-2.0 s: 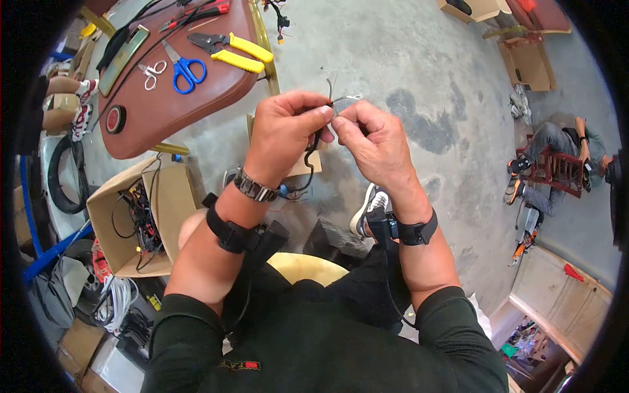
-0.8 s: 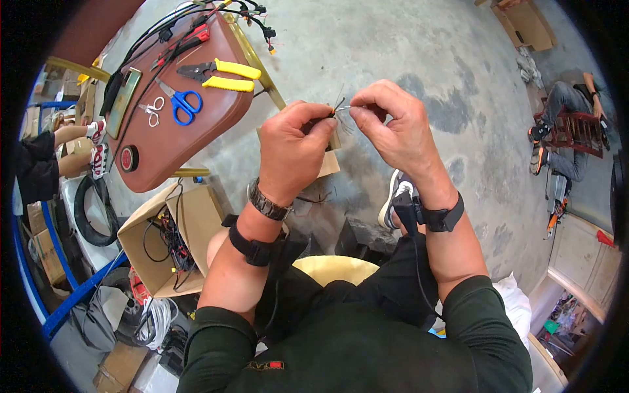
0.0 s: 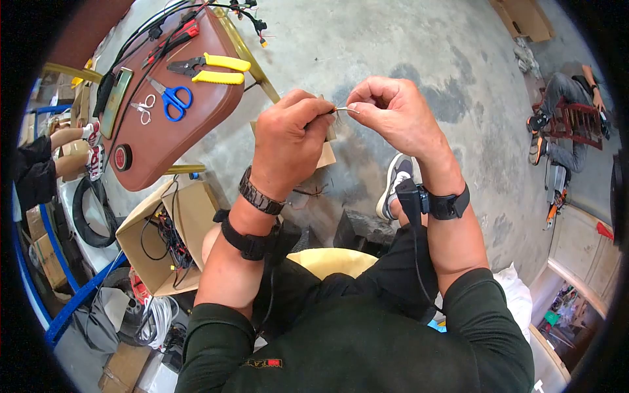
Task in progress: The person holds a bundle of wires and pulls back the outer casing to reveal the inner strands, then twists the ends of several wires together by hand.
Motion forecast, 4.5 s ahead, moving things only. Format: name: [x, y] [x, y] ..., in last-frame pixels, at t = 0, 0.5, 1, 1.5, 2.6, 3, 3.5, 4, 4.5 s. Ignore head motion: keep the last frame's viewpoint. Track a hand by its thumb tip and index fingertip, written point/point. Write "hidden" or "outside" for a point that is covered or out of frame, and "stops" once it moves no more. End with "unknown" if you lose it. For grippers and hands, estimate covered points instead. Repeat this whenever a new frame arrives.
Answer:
black cable with exposed wire strands: [334, 110] [340, 120] [340, 129] [339, 131] [333, 128] [331, 115] [325, 102] [330, 96] [330, 77]
left hand: [328, 118]/[329, 109] [331, 126]/[334, 118] [332, 132]/[337, 124] [331, 136]/[336, 129] [326, 133]/[332, 122] [325, 125]/[328, 113] [321, 108]/[326, 101] [326, 100]/[331, 95] [329, 82]/[330, 77]
right hand: [354, 108]/[351, 108] [361, 115]/[359, 115] [358, 130]/[353, 135] [355, 129]/[341, 117] [346, 130]/[337, 119] [348, 113]/[338, 106] [346, 101]/[336, 96] [348, 95]/[341, 96] [352, 81]/[343, 80]

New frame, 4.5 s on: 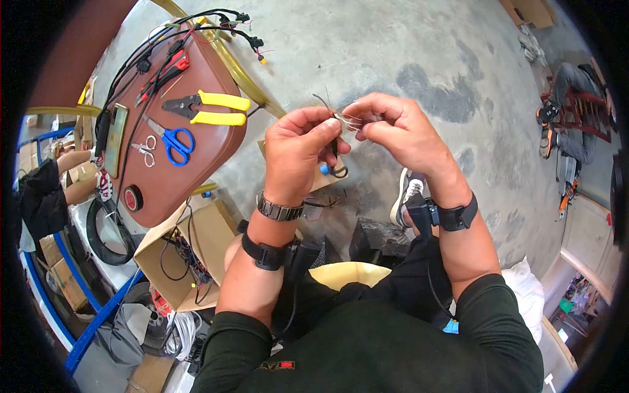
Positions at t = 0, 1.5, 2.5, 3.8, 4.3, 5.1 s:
black cable with exposed wire strands: [334, 117] [336, 120] [333, 125] [348, 138] [348, 141] [352, 149]
left hand: [334, 122]/[335, 115] [335, 126]/[335, 120] [325, 123]/[330, 119] [348, 144]/[350, 146] [345, 146]/[349, 148] [351, 156]/[350, 155]
right hand: [359, 122]/[348, 118] [344, 124]/[342, 127] [341, 141]/[344, 124] [370, 131]/[364, 132] [370, 130]/[360, 129] [373, 133]/[363, 140]

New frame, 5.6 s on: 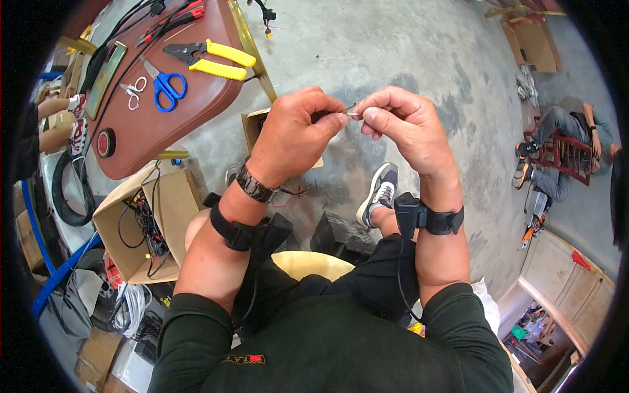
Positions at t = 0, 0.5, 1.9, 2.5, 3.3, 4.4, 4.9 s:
black cable with exposed wire strands: [346, 113] [341, 110] [343, 111] [330, 118] [339, 116] [332, 117] [332, 113]
left hand: [343, 121]/[340, 117] [340, 114]/[339, 114] [335, 118]/[338, 111] [328, 118]/[328, 123] [332, 121]/[334, 115] [328, 118]/[334, 99] [332, 121]/[333, 112]
right hand: [368, 110]/[361, 112] [364, 103]/[361, 95] [366, 104]/[355, 128] [348, 125]/[357, 125] [352, 113]/[345, 129] [351, 113]/[347, 126] [347, 112]/[345, 123]

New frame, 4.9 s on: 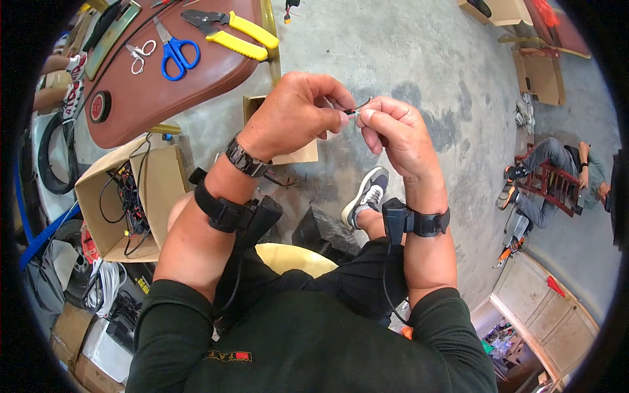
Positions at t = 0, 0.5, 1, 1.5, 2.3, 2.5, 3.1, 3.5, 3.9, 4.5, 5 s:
black cable with exposed wire strands: [350, 111] [355, 104] [357, 103] [353, 100] [362, 112] [363, 117] [359, 110] [359, 112] [359, 114] [360, 118] [359, 123]
left hand: [349, 118]/[351, 110] [346, 113]/[349, 105] [349, 108]/[351, 103] [349, 102]/[350, 103] [354, 118]/[355, 116] [354, 122]/[356, 119] [350, 114]/[352, 113] unknown
right hand: [366, 112]/[361, 123] [372, 108]/[363, 117] [369, 113]/[370, 112] [377, 101]/[377, 98] [389, 99]/[383, 97] [388, 102]/[382, 98] [387, 110]/[380, 102] [403, 100]/[399, 92] [386, 109]/[382, 107] [391, 110]/[386, 99] [388, 111]/[383, 111]

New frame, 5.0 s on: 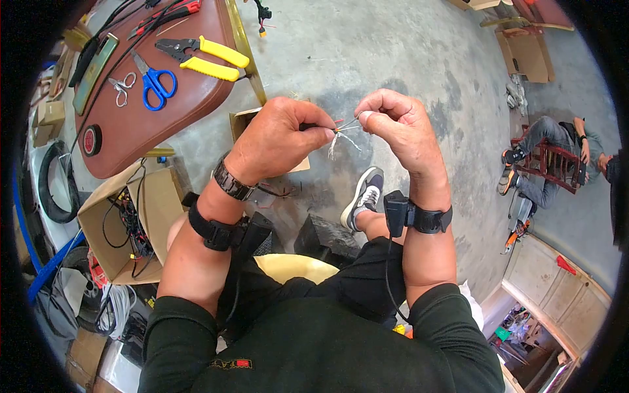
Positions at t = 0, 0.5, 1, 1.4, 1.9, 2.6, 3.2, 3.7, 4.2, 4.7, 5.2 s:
black cable with exposed wire strands: [335, 131] [335, 130] [332, 129] [332, 129] [332, 129] [339, 125] [343, 118] [342, 104] stops
left hand: [329, 137]/[332, 131] [328, 137]/[330, 131] [325, 135]/[327, 129] [325, 134]/[326, 130] [326, 135]/[329, 131] [332, 134]/[334, 125] [337, 127]/[341, 118] [338, 110]/[344, 109] [339, 106]/[349, 111] [339, 105]/[348, 114] [336, 103]/[341, 111]
right hand: [363, 115]/[358, 115] [361, 115]/[357, 116] [359, 116]/[353, 117] [360, 116]/[353, 116] [363, 115]/[354, 115] [372, 112]/[365, 107] [379, 111]/[370, 106] [376, 95]/[370, 92] [369, 91]/[367, 86] [368, 91]/[364, 83] [363, 96]/[357, 87]

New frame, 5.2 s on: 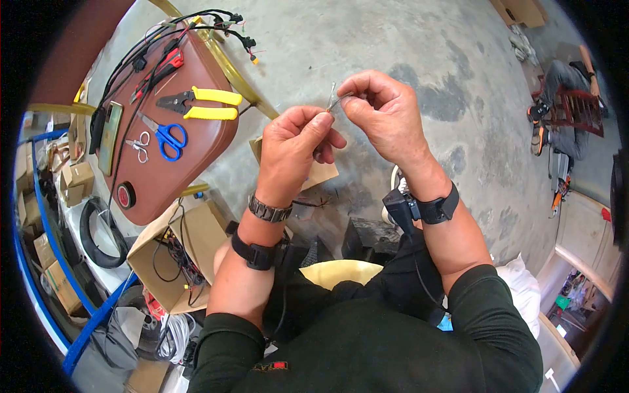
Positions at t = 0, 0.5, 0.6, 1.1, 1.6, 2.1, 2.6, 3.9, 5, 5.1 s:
black cable with exposed wire strands: [328, 111] [330, 114] [331, 115] [332, 118] [332, 123] [334, 124] [334, 125] [332, 127] [326, 116] [323, 116]
left hand: [325, 115]/[334, 120] [326, 119]/[333, 127] [327, 119]/[332, 127] [330, 122]/[333, 126] [331, 130]/[335, 125] [331, 130]/[336, 126] [330, 132]/[334, 126] [327, 135]/[332, 127] [317, 122]/[327, 117] [311, 120]/[323, 116]
right hand: [347, 101]/[340, 94] [345, 104]/[341, 98] [346, 105]/[342, 99] [349, 106]/[345, 101] [350, 105]/[347, 103] [353, 105]/[349, 104] [354, 107]/[348, 104] [354, 107]/[335, 97] [341, 109]/[341, 110] [339, 109]/[339, 111]

